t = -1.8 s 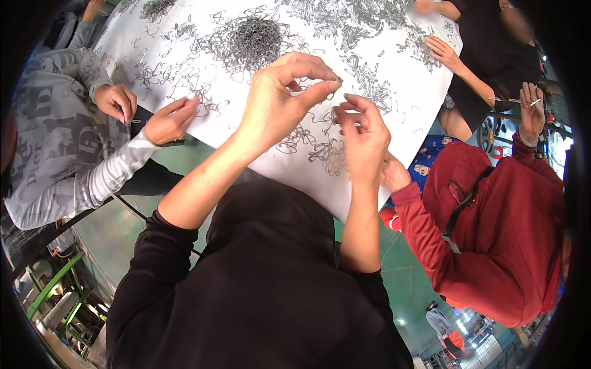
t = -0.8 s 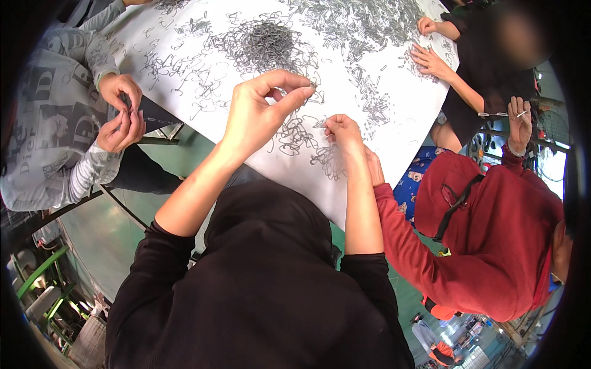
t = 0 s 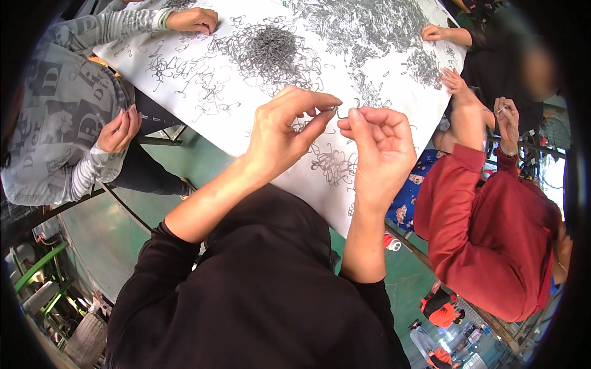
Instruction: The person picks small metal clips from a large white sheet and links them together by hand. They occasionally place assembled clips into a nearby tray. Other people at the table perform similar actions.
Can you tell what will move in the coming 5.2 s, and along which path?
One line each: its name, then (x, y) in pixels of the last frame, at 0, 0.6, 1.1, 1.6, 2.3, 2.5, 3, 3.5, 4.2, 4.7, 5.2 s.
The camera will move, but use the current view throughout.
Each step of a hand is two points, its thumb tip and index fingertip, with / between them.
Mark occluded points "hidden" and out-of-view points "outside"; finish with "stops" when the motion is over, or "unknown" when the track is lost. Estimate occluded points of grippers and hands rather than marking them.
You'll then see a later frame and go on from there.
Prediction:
chain of linked metal clips: (334, 112) (371, 123) (365, 139) (351, 117) (268, 33) (258, 24) (304, 49) (329, 83) (399, 170) (338, 270) (261, 256)
curved wire hook clip: (347, 113) (410, 123) (389, 138) hidden hidden hidden hidden hidden hidden hidden hidden
small flat metal link: hidden hidden (338, 94) (360, 96) hidden hidden hidden hidden hidden hidden hidden
curved wire hook clip: hidden hidden hidden hidden hidden (317, 68) (336, 81) (342, 87) hidden hidden hidden
left hand: (326, 116)/(336, 102) (318, 117)/(316, 109) (335, 103)/(334, 97) (355, 97)/(357, 89) (259, 34)/(260, 18) (246, 26)/(247, 12) (294, 56)/(298, 43) (317, 86)/(320, 51) (312, 102)/(312, 97) (309, 99)/(310, 95) (259, 206)/(265, 198)
right hand: (354, 113)/(366, 113) (404, 132)/(419, 142) (389, 144)/(405, 152) (349, 116)/(362, 121) (323, 73)/(325, 72) (319, 70)/(321, 70) (338, 79)/(341, 78) (357, 80)/(375, 80) (430, 191)/(459, 212) (353, 294)/(373, 317) (258, 258)/(265, 274)

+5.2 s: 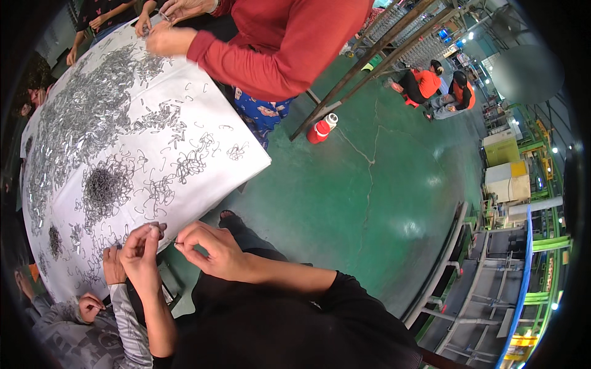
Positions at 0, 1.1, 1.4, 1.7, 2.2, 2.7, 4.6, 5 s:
chain of linked metal clips: (175, 243) (172, 254) (164, 251) (161, 249) (165, 248) (169, 252) (186, 224) (185, 220)
small flat metal link: (162, 227) (166, 246) (161, 242) hidden hidden hidden hidden hidden
left hand: (154, 231)/(153, 225) (165, 253)/(165, 247) (159, 250)/(160, 245) (161, 253)/(155, 247) (167, 252)/(161, 249) (170, 257)/(164, 253) (144, 170)/(133, 168) (153, 132)/(146, 121)
right hand: (180, 246)/(191, 246) (174, 257)/(180, 257) (167, 252)/(171, 252) (165, 247)/(165, 244) (156, 182)/(154, 180) (159, 175)/(157, 174) (200, 230)/(197, 224) (199, 226)/(195, 221)

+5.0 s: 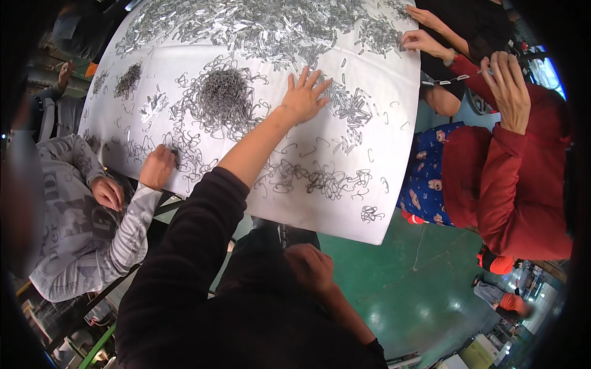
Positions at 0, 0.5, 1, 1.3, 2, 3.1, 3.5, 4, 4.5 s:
chain of linked metal clips: (282, 236) (277, 239) (268, 245) (257, 252) (248, 253) (244, 233) (246, 232) (245, 236) (251, 238)
small flat metal link: hidden hidden hidden (269, 161) (247, 251) hidden hidden hidden hidden
curved wire hook clip: hidden hidden hidden hidden hidden hidden hidden (277, 135) (266, 236)
left hand: (326, 99)/(329, 80) (287, 146)/(285, 136) (305, 105)/(301, 100) (268, 173)/(270, 163) (241, 255)/(243, 247) (241, 237)/(239, 231) (243, 237)/(241, 230) (243, 239)/(241, 233) (248, 240)/(247, 234)
right hand: (288, 254)/(291, 252) (277, 258)/(282, 256) (268, 261)/(272, 260) (260, 261)/(265, 261) (251, 257)/(253, 252) (270, 137)/(260, 129) (275, 140)/(263, 135) (278, 133)/(280, 132) (268, 241)/(281, 235)

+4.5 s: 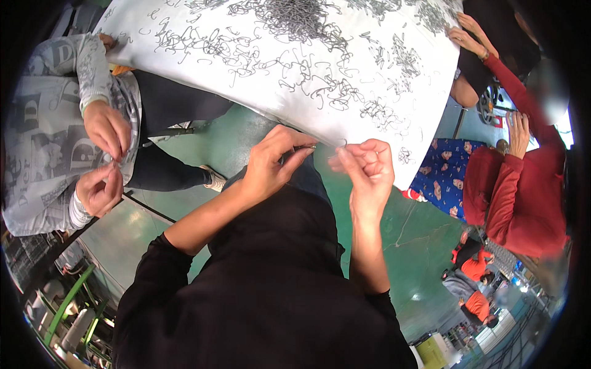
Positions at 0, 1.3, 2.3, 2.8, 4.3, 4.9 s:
chain of linked metal clips: (313, 148) (354, 154) (331, 157) (317, 151) (314, 151) (321, 150)
curved wire hook clip: hidden hidden hidden hidden (359, 79) (333, 154)
left hand: (306, 151)/(311, 141) (379, 64)/(372, 56) (326, 155)/(327, 147) (312, 153)/(312, 145) (309, 154)/(307, 150) (317, 152)/(318, 140)
right hand: (344, 150)/(359, 146) (352, 170)/(368, 177) (327, 161)/(339, 161) (340, 52)/(339, 49) (356, 80)/(362, 75) (338, 157)/(349, 153)

